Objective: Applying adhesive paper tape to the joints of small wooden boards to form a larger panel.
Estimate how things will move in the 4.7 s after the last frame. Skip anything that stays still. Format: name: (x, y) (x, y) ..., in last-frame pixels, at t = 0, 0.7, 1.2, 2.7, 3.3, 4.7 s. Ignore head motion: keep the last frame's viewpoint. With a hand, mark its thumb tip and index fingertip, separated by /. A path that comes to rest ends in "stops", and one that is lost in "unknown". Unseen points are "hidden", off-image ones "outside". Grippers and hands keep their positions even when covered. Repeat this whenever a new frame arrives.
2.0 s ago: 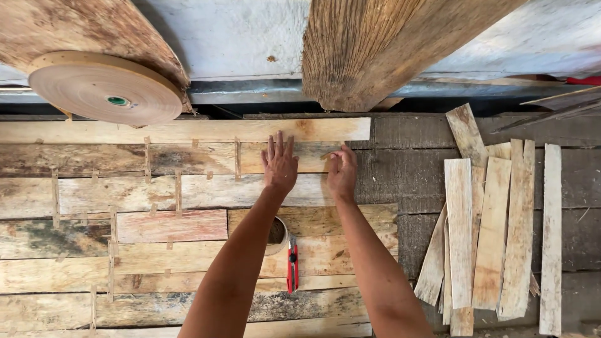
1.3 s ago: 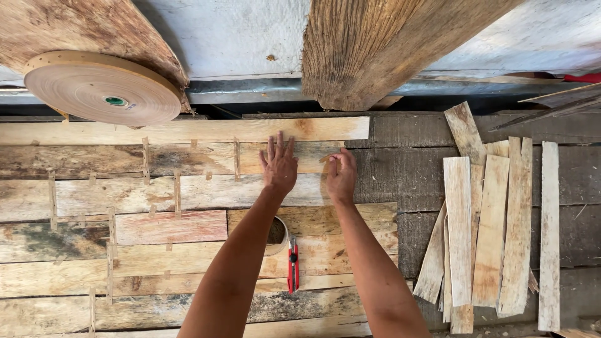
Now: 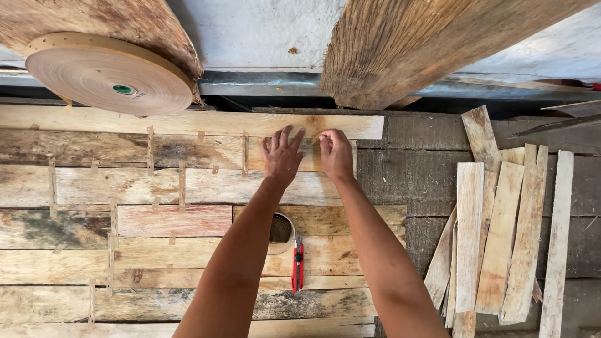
left hand: (304, 154)/(301, 128) (284, 153)/(277, 130) (282, 153)/(281, 137) (287, 180)/(290, 157) stops
right hand: (322, 136)/(323, 134) (322, 137)/(323, 134) (316, 162)/(317, 161) (295, 174)/(298, 168) (292, 172)/(297, 169) (297, 166)/(309, 146)

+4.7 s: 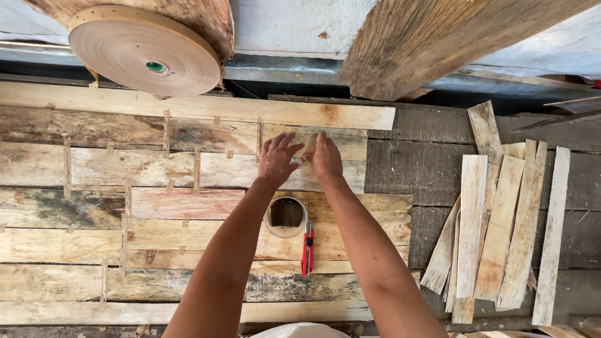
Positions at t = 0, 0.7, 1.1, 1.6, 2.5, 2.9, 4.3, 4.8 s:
left hand: (298, 167)/(302, 144) (299, 168)/(303, 144) (299, 167)/(303, 144) (299, 165)/(302, 143) (297, 167)/(302, 143) (298, 167)/(302, 143) (283, 146)/(281, 131) (255, 203)/(252, 203)
right hand: (308, 153)/(320, 135) (304, 150)/(316, 153) (301, 157)/(317, 151) (300, 161)/(314, 151) (302, 151)/(317, 152) (299, 157)/(317, 153) (314, 152)/(317, 148) (319, 197)/(324, 197)

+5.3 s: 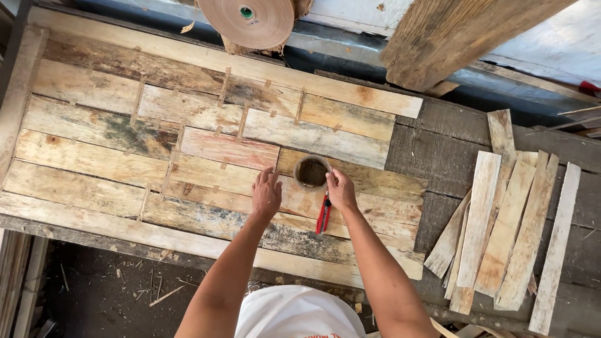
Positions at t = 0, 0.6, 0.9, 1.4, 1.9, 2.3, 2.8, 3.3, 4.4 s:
red utility knife: (324, 212) (324, 212) (329, 208) (322, 197) (308, 186) (304, 182) (304, 182) (304, 182) (320, 195)
plastic cup with sponge: (312, 173) (346, 140) (341, 139) stops
left hand: (279, 184)/(278, 171) (269, 183)/(273, 170) (268, 190)/(274, 175) (268, 183)/(272, 167) (273, 172)/(276, 151) (279, 174)/(281, 153) (280, 176)/(284, 153) (273, 173)/(285, 154) (275, 202)/(282, 186)
right hand: (326, 173)/(327, 171) (357, 153)/(360, 148) (333, 187)/(346, 185) (315, 195)/(326, 188) (301, 188)/(311, 169) (303, 189)/(308, 166) (302, 189)/(308, 167) (302, 188)/(307, 166) (315, 201)/(322, 182)

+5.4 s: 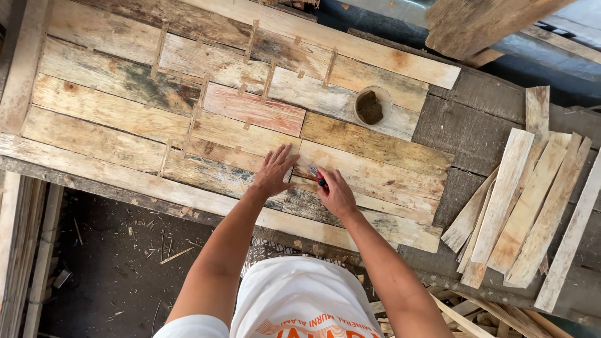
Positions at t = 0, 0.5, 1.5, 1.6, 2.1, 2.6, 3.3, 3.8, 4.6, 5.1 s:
red utility knife: (322, 182) (320, 183) (311, 186) (311, 186) (327, 171) (339, 159) (324, 144) (318, 143) (237, 108) (234, 114)
left hand: (293, 188)/(299, 154) (292, 183)/(298, 153) (282, 167)/(296, 155) (282, 167)/(296, 154) (281, 162)/(292, 146) (283, 156)/(290, 138) (289, 144)/(293, 117) (282, 137)/(283, 122) (224, 91)/(220, 95) outside
right hand: (319, 187)/(319, 166) (317, 186)/(317, 166) (314, 196)/(306, 177) (314, 195)/(306, 177) (323, 178)/(327, 158) (334, 165)/(345, 150) (320, 151)/(327, 131) (312, 149)/(323, 130) (241, 117)/(247, 95) (251, 80)/(258, 93)

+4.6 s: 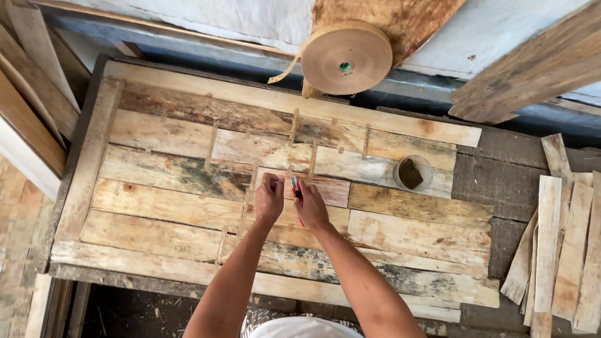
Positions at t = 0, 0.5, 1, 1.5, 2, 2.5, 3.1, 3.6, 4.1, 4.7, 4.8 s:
left hand: (282, 178)/(277, 182) (284, 80)/(278, 64) (284, 95)/(295, 89) (300, 83)/(288, 59) (292, 68)/(291, 64) (304, 78)/(302, 71) (296, 86)/(293, 84) (305, 124)/(303, 117) (302, 130)/(302, 130) (288, 152)/(290, 147) (287, 159)/(283, 143)
right hand: (296, 198)/(301, 178) (308, 167)/(314, 176) (335, 153)/(331, 157) (340, 135)/(340, 134) (310, 97)/(313, 90) (309, 99)/(313, 94) (305, 105)/(310, 98) (312, 114)/(311, 119) (310, 126)/(309, 134) (297, 145)/(295, 143) (293, 150)/(290, 140)

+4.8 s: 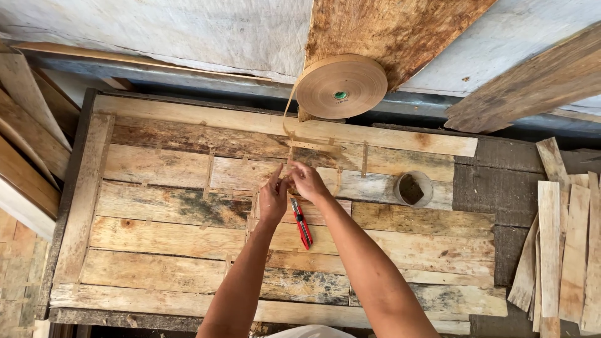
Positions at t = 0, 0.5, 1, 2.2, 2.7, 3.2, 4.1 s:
torn strip of brown paper tape: (288, 177) (305, 195) (337, 218) (397, 218) (412, 192) (411, 188) (396, 202)
left hand: (286, 181)/(280, 165) (297, 208)/(290, 195) (331, 230)/(323, 204) (394, 230)/(388, 231) (396, 205)/(392, 211) (406, 199)/(393, 211) (391, 214)/(379, 225)
right hand: (291, 171)/(287, 161) (326, 184)/(321, 185) (348, 215)/(346, 214) (404, 214)/(407, 203) (433, 183)/(436, 178) (400, 194)/(415, 187) (401, 191)/(414, 191)

